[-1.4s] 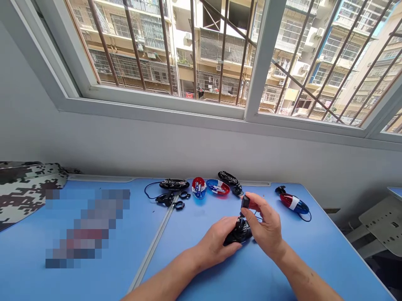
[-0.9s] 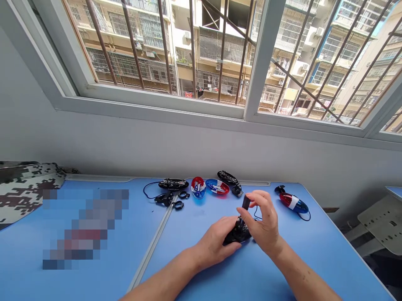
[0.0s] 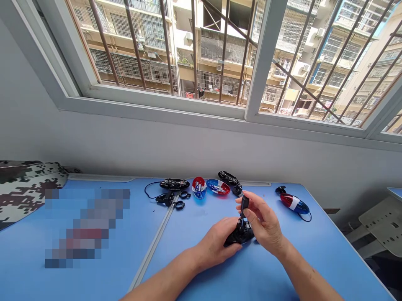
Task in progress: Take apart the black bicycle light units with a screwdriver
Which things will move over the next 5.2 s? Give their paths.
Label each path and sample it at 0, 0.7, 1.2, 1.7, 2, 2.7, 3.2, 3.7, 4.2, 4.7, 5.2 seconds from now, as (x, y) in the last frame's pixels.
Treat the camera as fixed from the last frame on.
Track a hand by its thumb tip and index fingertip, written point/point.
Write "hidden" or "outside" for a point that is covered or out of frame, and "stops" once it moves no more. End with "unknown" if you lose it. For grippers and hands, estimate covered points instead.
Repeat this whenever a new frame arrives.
left hand: (191, 245)/(198, 237) (191, 243)/(199, 236) (194, 243)/(198, 236) (191, 244)/(200, 236) (192, 243)/(198, 237) (195, 244)/(199, 237) (196, 233)/(200, 238) (195, 232)/(202, 236) (195, 233)/(203, 235) (194, 245)/(201, 237) (193, 245)/(202, 236)
right hand: (202, 211)/(199, 193) (202, 211)/(200, 197) (201, 206)/(203, 196) (201, 215)/(199, 201) (204, 209)/(204, 196) (202, 211)/(204, 199) (207, 213)/(204, 197) (205, 212)/(204, 202) (207, 216)/(204, 202) (206, 212)/(206, 199) (202, 217)/(205, 202)

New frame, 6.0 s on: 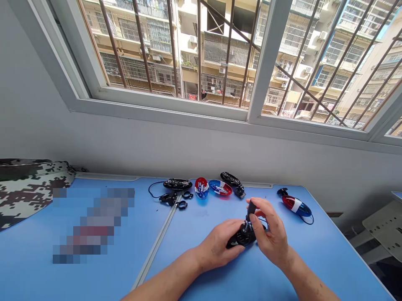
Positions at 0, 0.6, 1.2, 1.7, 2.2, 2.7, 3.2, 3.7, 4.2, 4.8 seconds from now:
left hand: (194, 246)/(205, 237) (194, 247)/(205, 236) (194, 247)/(206, 236) (195, 247)/(205, 236) (194, 247)/(206, 236) (195, 247)/(206, 235) (194, 247)/(205, 236) (195, 247)/(205, 235) (195, 247)/(205, 235) (195, 246)/(206, 218)

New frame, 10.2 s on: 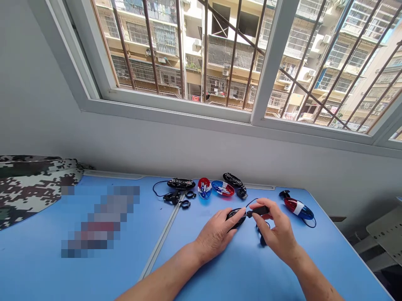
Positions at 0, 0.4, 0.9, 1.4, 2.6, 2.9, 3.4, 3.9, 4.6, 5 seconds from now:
black bicycle light unit with wired button: (236, 220) (237, 221) (236, 220) (235, 220) (234, 219) (237, 223) (242, 229) (236, 231) (236, 237) (236, 237)
black-handled screwdriver: (256, 212) (254, 210) (260, 217) (257, 216) (277, 200) (292, 222) (289, 234) (281, 231) stops
black ring mounting clamp: hidden hidden hidden hidden (236, 216) (239, 220) (243, 224) (238, 221) (242, 218) (239, 222)
left hand: (187, 227)/(200, 209) (187, 230)/(199, 208) (187, 231)/(200, 208) (186, 228)/(199, 207) (185, 226)/(194, 205) (187, 229)/(196, 208) (189, 233)/(198, 211) (188, 236)/(195, 209) (191, 223)/(193, 215) (201, 223)/(199, 218)
right hand: (212, 214)/(212, 203) (213, 212)/(210, 203) (213, 211)/(211, 204) (215, 207)/(216, 213) (233, 196)/(238, 200) (245, 217)/(253, 223) (240, 227)/(239, 222) (201, 219)/(191, 219) (204, 221)/(200, 221) (200, 226)/(195, 224)

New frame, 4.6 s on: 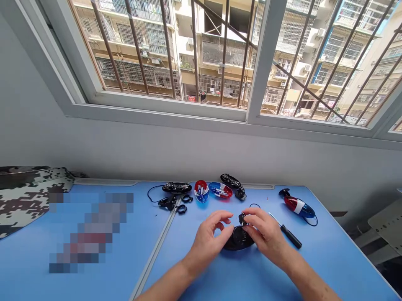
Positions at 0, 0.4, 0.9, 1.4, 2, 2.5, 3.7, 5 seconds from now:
black ring mounting clamp: (242, 219) (239, 224) (239, 225) (241, 228) (252, 204) (210, 210) (181, 214) (181, 214)
left hand: (190, 226)/(192, 218) (199, 227)/(198, 221) (198, 227)/(200, 223) (196, 225)/(198, 228) (194, 238)/(194, 228) (179, 267)/(184, 260) (171, 263)/(177, 248) (171, 251)/(172, 255)
right hand: (204, 223)/(199, 224) (199, 229)/(194, 227) (199, 229)/(192, 217) (197, 232)/(192, 223) (209, 212)/(207, 210) (168, 213)/(168, 217) (155, 206)/(152, 208) (167, 220)/(164, 225)

